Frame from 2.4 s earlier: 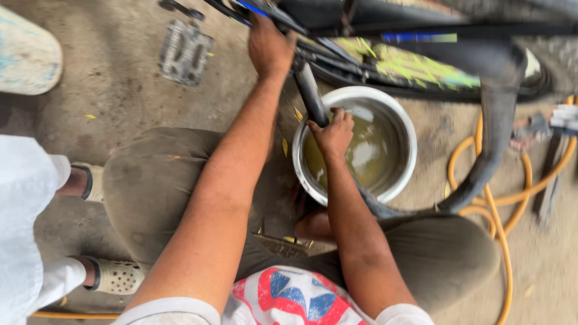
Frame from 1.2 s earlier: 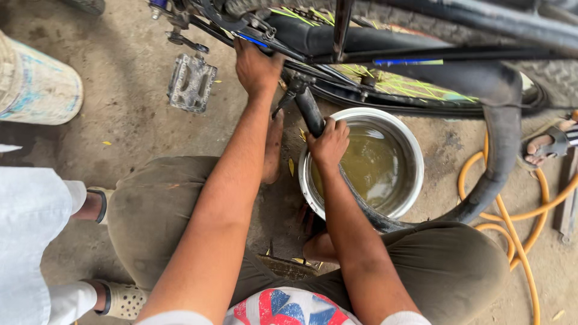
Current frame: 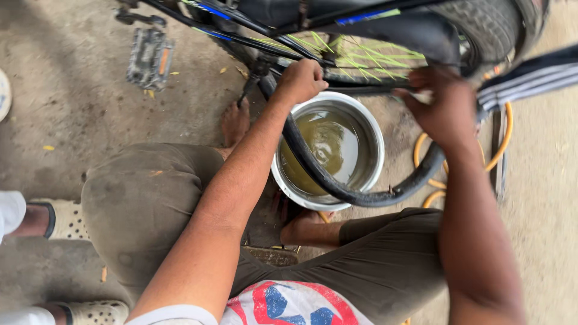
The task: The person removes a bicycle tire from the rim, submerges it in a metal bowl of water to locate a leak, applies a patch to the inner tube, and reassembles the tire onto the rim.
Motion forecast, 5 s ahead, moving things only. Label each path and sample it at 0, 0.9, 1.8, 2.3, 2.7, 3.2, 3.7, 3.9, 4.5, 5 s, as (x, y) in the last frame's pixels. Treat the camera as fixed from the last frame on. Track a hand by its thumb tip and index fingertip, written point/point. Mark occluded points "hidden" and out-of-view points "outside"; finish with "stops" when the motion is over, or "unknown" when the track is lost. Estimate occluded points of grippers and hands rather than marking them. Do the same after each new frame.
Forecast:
black rubber bicycle inner tube: (397, 193) (360, 200) (474, 158) (484, 168) (401, 210) (429, 190) (439, 213) (439, 207) (350, 194) (343, 186)
left hand: (326, 85)/(317, 83) (387, 59)/(378, 49) unknown
right hand: (400, 94)/(413, 81) (371, 67)/(409, 54) (295, 74)/(296, 70) (341, 112)/(358, 97) (429, 142)/(457, 116) (441, 143)/(469, 125) (451, 185)/(470, 189) (413, 213)/(411, 217) (391, 157)/(405, 143) (363, 168)/(395, 136)

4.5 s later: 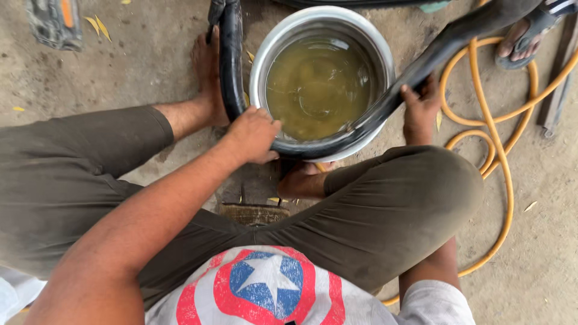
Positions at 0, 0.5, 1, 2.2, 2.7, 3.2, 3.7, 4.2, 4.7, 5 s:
black rubber bicycle inner tube: (348, 137) (340, 128) (335, 113) (335, 102) (342, 104) (336, 104) (330, 116) (337, 101) (340, 100) (341, 96)
left hand: (272, 158)/(268, 127) (261, 145)/(268, 129) (299, 148)/(314, 132) (310, 128)/(312, 127) (303, 134)/(317, 122) (301, 137)/(321, 121) (261, 154)/(260, 149) (313, 165)/(325, 125) (311, 146)/(322, 126) (312, 146)/(324, 124)
right hand: (401, 87)/(422, 66) (366, 104)/(408, 57) (353, 99)/(404, 60) (351, 91)/(402, 58) (352, 91)/(402, 60) (353, 92)/(406, 57) (330, 124)/(379, 84) (330, 118)/(361, 76) stops

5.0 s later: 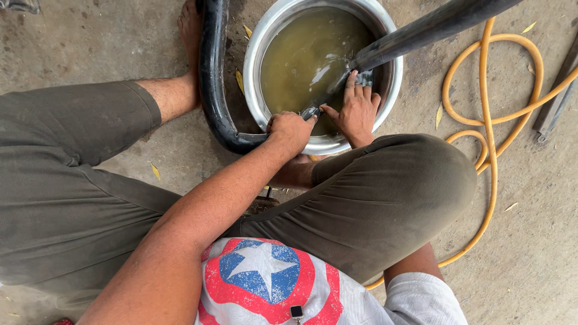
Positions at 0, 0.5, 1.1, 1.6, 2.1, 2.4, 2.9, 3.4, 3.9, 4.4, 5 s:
black rubber bicycle inner tube: (334, 88) (330, 90) (328, 90) (327, 88) (327, 89) (328, 89) (327, 91) (328, 86) (335, 99) (351, 149) (436, 139)
left hand: (299, 140)/(313, 117) (292, 142)/(307, 121) (305, 148)/(303, 142) (307, 145)/(310, 134) (299, 151)/(312, 132) (300, 151)/(313, 132) (299, 150)/(312, 132) (298, 152)/(311, 130) (303, 158)/(307, 148) (291, 181)/(322, 151) (339, 119)/(350, 108)
right hand: (322, 110)/(359, 71) (327, 107)/(357, 77) (363, 77)/(362, 54) (357, 70)/(356, 53) (364, 76)/(356, 51) (367, 78)/(356, 53) (365, 81)/(356, 51) (363, 84)/(355, 51) (344, 104)/(367, 69) (400, 117)/(386, 115) (502, 107)/(509, 109)

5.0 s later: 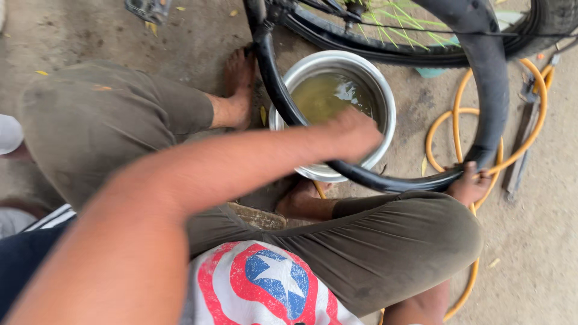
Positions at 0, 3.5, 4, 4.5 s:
black rubber bicycle inner tube: (424, 183) hidden (445, 123) (460, 140)
right hand: (476, 159)/(481, 161) (287, 106)/(307, 87) (282, 98)/(297, 85) (308, 91)/(324, 78)

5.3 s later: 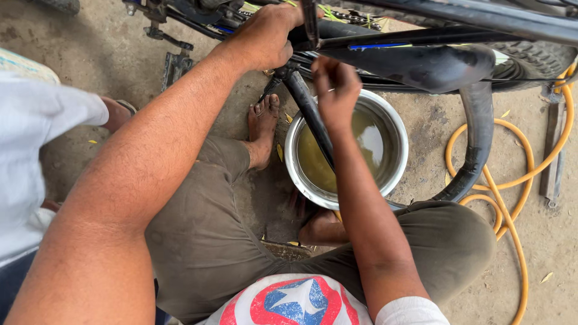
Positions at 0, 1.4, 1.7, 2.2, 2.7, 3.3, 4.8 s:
black rubber bicycle inner tube: (474, 162) (462, 132) (475, 136) (481, 137) (477, 141) (483, 134) (502, 137)
right hand: (319, 69)/(321, 72) (333, 21)/(308, 13) (336, 33)/(318, 21) (316, 51)/(302, 32) (288, 122)/(309, 113) (284, 88)/(299, 77) (362, 50)/(360, 35)

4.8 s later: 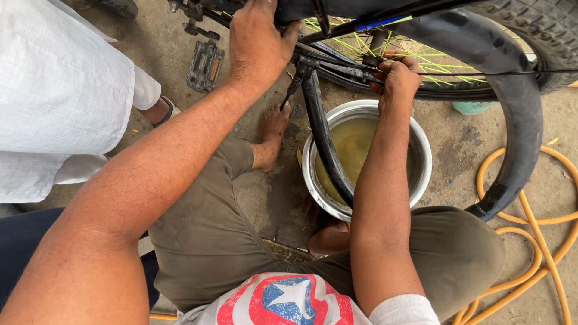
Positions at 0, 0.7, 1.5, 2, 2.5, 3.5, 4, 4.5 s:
black rubber bicycle inner tube: (519, 158) (519, 152) (518, 155) (522, 162) (526, 169) (530, 154) (520, 151) (522, 148)
left hand: (300, 23)/(283, 1) (296, 29)/(284, 20) (305, 25)/(290, 31) unknown
right hand: (389, 67)/(388, 52) (386, 70)/(384, 56) (388, 68)/(389, 54) (389, 71)/(402, 71) (373, 109)/(384, 102) (363, 71)/(360, 77) (361, 76)/(358, 85) (362, 74)/(358, 86)

